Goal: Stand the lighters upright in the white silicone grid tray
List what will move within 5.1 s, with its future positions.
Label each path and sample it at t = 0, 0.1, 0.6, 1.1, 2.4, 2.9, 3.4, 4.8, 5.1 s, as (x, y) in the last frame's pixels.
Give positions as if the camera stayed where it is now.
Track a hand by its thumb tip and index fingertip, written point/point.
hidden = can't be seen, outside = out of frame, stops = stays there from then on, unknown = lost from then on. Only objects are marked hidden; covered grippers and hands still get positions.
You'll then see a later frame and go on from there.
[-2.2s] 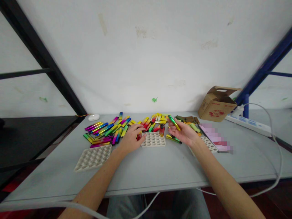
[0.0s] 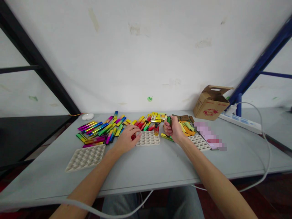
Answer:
green and gold metallic lighter: (169, 122) (168, 122) (166, 123) (165, 125) (162, 128) (159, 129) stops
left hand: (140, 134)/(142, 132) (140, 134)/(142, 132) (140, 134)/(142, 132) (140, 134)/(142, 132) (156, 129)/(156, 127) (155, 127)/(155, 126) (156, 127)/(155, 127) (155, 128)/(156, 131) (155, 128)/(156, 131)
right hand: (168, 116)/(169, 125) (167, 116)/(168, 125) (165, 118)/(166, 127) (164, 120)/(165, 131) (160, 120)/(161, 133) (160, 121)/(156, 133) (160, 122)/(156, 133) (160, 123)/(156, 136) (160, 123)/(156, 135)

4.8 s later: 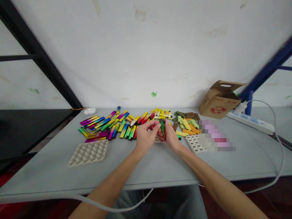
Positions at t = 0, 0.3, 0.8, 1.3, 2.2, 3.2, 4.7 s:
green and gold metallic lighter: (163, 128) (162, 128) (164, 126) (169, 123) (167, 125) (173, 125) (162, 128)
left hand: (160, 125)/(160, 128) (160, 125)/(160, 128) (159, 122)/(158, 121) (142, 117)/(142, 119) (139, 117)/(141, 120) (136, 120)/(139, 124) (152, 142)/(153, 133)
right hand: (165, 119)/(160, 133) (166, 120)/(160, 133) (167, 115)/(162, 130) (169, 117)/(169, 127) (166, 119)/(166, 129) (171, 127)/(168, 130) (162, 131)/(165, 133)

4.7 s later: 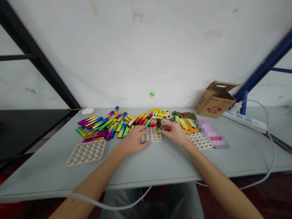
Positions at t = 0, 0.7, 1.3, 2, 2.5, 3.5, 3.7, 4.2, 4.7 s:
left hand: (149, 142)/(151, 133) (149, 141)/(150, 131) (148, 141)/(150, 132) (148, 141)/(150, 132) (149, 141)/(150, 132) (149, 141)/(150, 133) (149, 142)/(150, 132) (158, 128)/(157, 126) (157, 129)/(157, 129)
right hand: (159, 131)/(162, 133) (159, 129)/(162, 119) (158, 130)/(159, 117) (159, 132)/(162, 132) stops

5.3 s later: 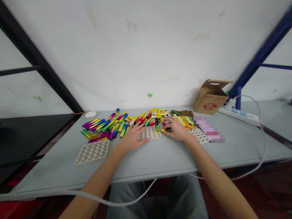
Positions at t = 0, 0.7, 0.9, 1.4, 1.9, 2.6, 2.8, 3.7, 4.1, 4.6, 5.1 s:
green and gold metallic lighter: (167, 130) (176, 116) (174, 116) (177, 113) (173, 115) (172, 115) (172, 116) (169, 117) stops
right hand: (163, 132)/(163, 130) (176, 115)/(178, 111) (173, 115)/(172, 113) (173, 115)/(171, 111) (177, 104)/(171, 113) (172, 108)/(173, 118) (170, 109)/(171, 118) (168, 113)/(169, 120) (165, 114)/(167, 121) (168, 113)/(169, 121) (166, 115)/(167, 121)

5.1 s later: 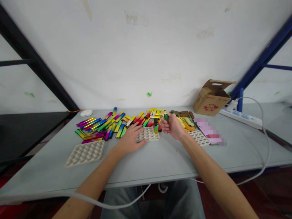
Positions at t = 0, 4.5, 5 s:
green and gold metallic lighter: (166, 119) (159, 128) (166, 122)
left hand: (146, 141)/(146, 129) (153, 126)/(154, 127) (137, 120)/(137, 120)
right hand: (165, 115)/(167, 122) (159, 119)/(158, 131) (166, 114)/(166, 126)

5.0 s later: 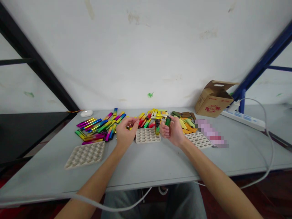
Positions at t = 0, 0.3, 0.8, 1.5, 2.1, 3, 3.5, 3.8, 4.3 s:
green and gold metallic lighter: (168, 123) (166, 124) (164, 125) (163, 125) (167, 125) (158, 130) stops
left hand: (139, 121)/(138, 121) (140, 123)/(140, 123) (140, 123)/(139, 123) (139, 123)/(139, 123) (140, 132)/(142, 132) (146, 137)/(146, 135) (146, 137)/(147, 132) (153, 141)/(157, 128) (154, 140)/(158, 128)
right hand: (168, 115)/(168, 127) (165, 118)/(167, 127) (163, 120)/(164, 129) (163, 118)/(162, 129) (168, 123)/(163, 124) (157, 136)/(159, 133) (159, 133)/(165, 135) (160, 138)/(164, 139) (161, 138)/(164, 140)

